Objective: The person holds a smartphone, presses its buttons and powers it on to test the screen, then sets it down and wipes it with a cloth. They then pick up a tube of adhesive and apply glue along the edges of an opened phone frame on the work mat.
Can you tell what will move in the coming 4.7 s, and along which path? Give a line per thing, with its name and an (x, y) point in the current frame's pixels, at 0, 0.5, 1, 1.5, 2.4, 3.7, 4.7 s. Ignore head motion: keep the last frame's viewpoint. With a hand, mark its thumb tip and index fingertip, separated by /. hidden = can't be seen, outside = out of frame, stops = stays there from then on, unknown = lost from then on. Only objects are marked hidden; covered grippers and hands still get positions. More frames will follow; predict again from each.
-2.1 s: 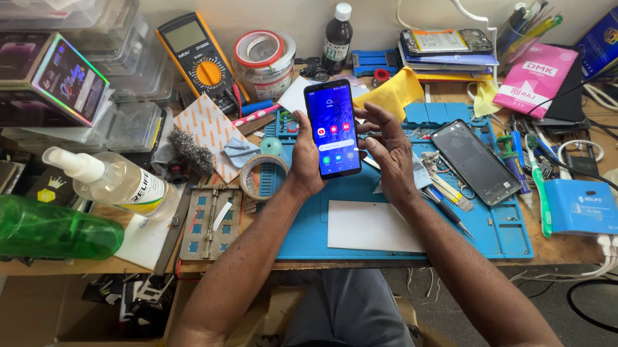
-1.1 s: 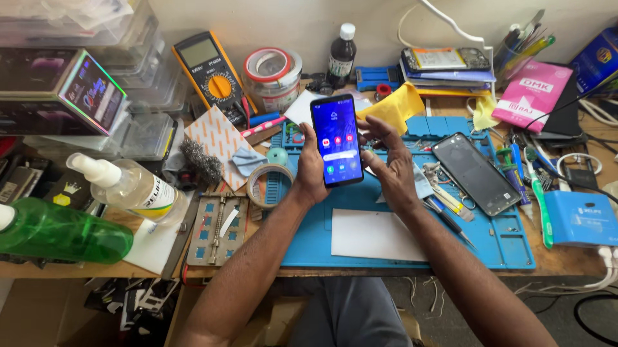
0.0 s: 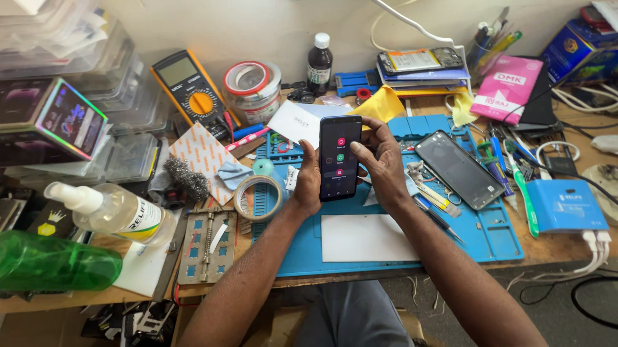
smartphone body frame: (340, 158) (343, 160) (339, 158) (336, 155) (315, 133) (366, 200) (339, 231)
phone display panel with yellow backing: (340, 157) (343, 159) (339, 157) (336, 154) (320, 130) (356, 199) (382, 210)
left hand: (300, 142)/(352, 142) (304, 145)/(355, 147) (298, 142)/(349, 143) (296, 139)/(350, 138) (306, 139)/(327, 123) (365, 240)/(373, 166) (322, 253)/(307, 198)
right hand: (351, 146)/(357, 121) (353, 144)/(359, 125) (342, 155)/(354, 119) (352, 151)/(356, 116) (319, 182)/(337, 121) (345, 246)/(358, 187) (376, 256)/(382, 201)

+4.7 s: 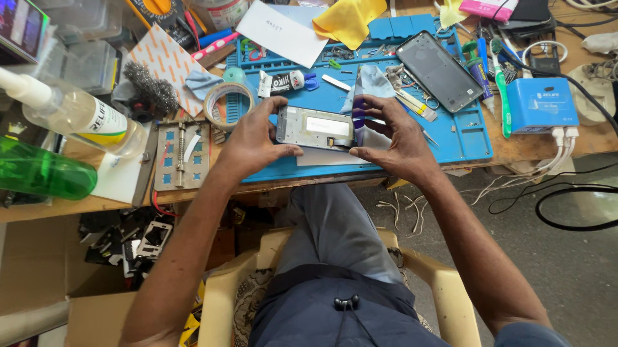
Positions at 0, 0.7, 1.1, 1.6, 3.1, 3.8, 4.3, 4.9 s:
smartphone body frame: (315, 128) (316, 144) (306, 131) (313, 139) stops
phone display panel with yellow backing: (358, 108) (327, 120) (336, 113) (341, 109) (341, 111) (340, 112) stops
left hand: (301, 156)/(285, 104) (317, 161)/(304, 142) (319, 158)/(323, 143) (328, 161)/(331, 149) (330, 147)/(353, 194) (317, 139)/(339, 159) (329, 147)/(350, 194) (299, 136)/(326, 147)
right hand: (351, 154)/(359, 99) (344, 156)/(351, 92) (347, 155)/(361, 91) stops

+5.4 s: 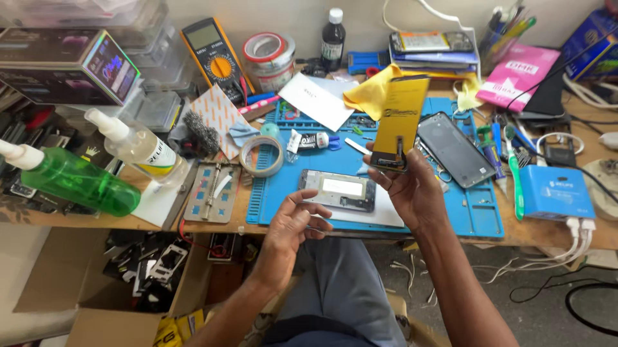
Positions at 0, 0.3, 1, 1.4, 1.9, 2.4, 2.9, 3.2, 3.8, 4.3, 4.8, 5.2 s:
phone display panel with yellow backing: (400, 121) (343, 99) (311, 104) stops
black and white glue tube: (309, 141) (309, 141) (309, 141) (297, 113) (285, 267) (317, 274) (368, 260) (332, 269) (345, 269) (421, 229) (406, 225) (402, 232)
small blue glue cap: (334, 139) (334, 139) (334, 139) (320, 131) (272, 304) (289, 299) (338, 259) (300, 269) (309, 261) (293, 213) (280, 172) (280, 172)
left hand: (303, 211)/(316, 195) (295, 238)/(310, 218) (294, 153)/(290, 126) (284, 103)/(283, 92) (284, 261)/(286, 235) (295, 241)/(296, 211) (308, 236)/(314, 204) (300, 263)/(294, 264) (310, 265)/(309, 251) (300, 190)/(296, 157) (318, 218)/(315, 171) (339, 204)/(342, 191)
right hand: (409, 151)/(389, 135) (363, 92)/(352, 101) (338, 115)/(343, 104) (370, 161)/(375, 143) (300, 251)/(290, 226) (324, 271)/(326, 245) (375, 263)/(372, 252) (338, 274)/(340, 257) (350, 282)/(356, 262) (426, 236)/(430, 224) (414, 227)/(410, 221) (415, 232)/(407, 228)

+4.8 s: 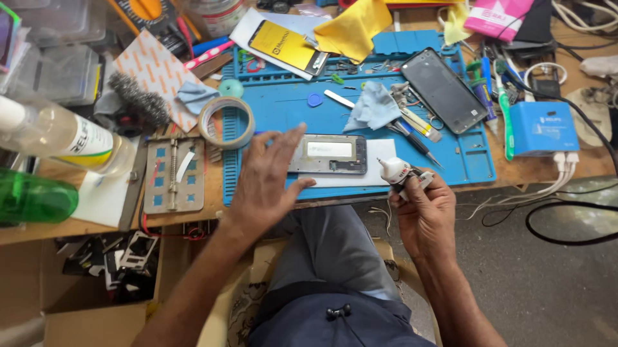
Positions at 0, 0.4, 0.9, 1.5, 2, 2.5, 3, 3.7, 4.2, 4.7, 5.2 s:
smartphone body frame: (323, 154) (323, 154) (323, 154) (323, 154) (323, 154) (323, 154) (324, 158) (331, 170) stops
black and white glue tube: (404, 176) (401, 184) (438, 188) (447, 158) (412, 212) (477, 247) (424, 198) (334, 159) (328, 159) stops
crumpled grey rag: (400, 93) (400, 93) (414, 109) (433, 132) (375, 204) (255, 186) (220, 131) stops
left hand: (314, 184)/(305, 132) (339, 166)/(342, 151) (381, 100)/(382, 93) (419, 119)/(425, 119) (370, 201)/(368, 196) (248, 192)/(260, 179) (291, 185)/(281, 120) (316, 209)/(272, 131) stops
right hand: (414, 179)/(409, 173) (415, 183)/(407, 180) (448, 190)/(441, 187) (464, 165)/(456, 162) (415, 217)/(418, 203) (445, 245)/(450, 231) (427, 202)/(428, 196) (335, 164)/(337, 149) (328, 163)/(330, 149) stops

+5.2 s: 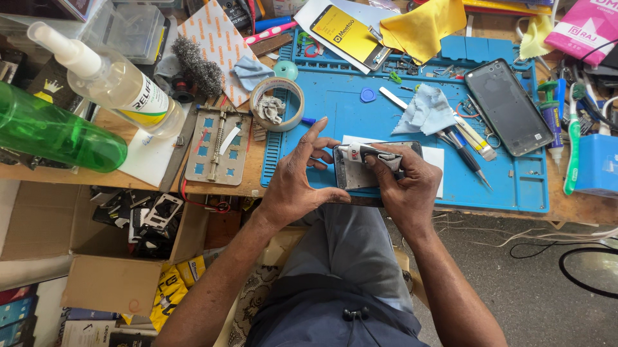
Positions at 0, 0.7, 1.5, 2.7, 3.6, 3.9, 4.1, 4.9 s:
black and white glue tube: (370, 156) (370, 155) (372, 156) (378, 155) (387, 155) stops
right hand: (370, 159)/(375, 146) (370, 158)/(375, 145) (372, 158)/(377, 146) (377, 155)/(383, 148) (384, 153)/(390, 148) stops

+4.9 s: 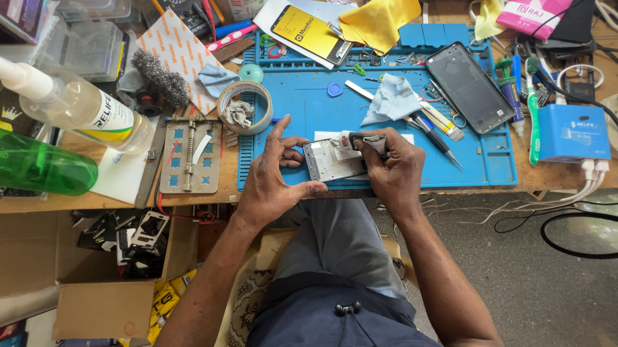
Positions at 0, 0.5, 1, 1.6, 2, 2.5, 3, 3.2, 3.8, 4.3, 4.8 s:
black and white glue tube: (359, 143) (362, 142) (365, 140) (366, 139) (363, 141) (365, 139) (368, 151) (368, 160) (370, 159) (373, 157) (377, 155)
left hand: (326, 191)/(286, 116) (327, 190)/(286, 116) (326, 190)/(285, 116) (319, 186)/(282, 113) (319, 186)/(281, 114) (319, 186)/(281, 114) (333, 204)/(293, 140) (337, 212)/(297, 154) (337, 212)/(297, 157) stops
right hand: (357, 141)/(363, 138) (359, 140)/(364, 138) (362, 139)/(369, 138) (361, 138)/(368, 136) (359, 139)/(365, 135) (362, 138)/(367, 134) (364, 151)/(369, 141) (364, 159)/(368, 149) (366, 159)/(371, 152) (368, 156)/(373, 150) (371, 155)/(377, 149)

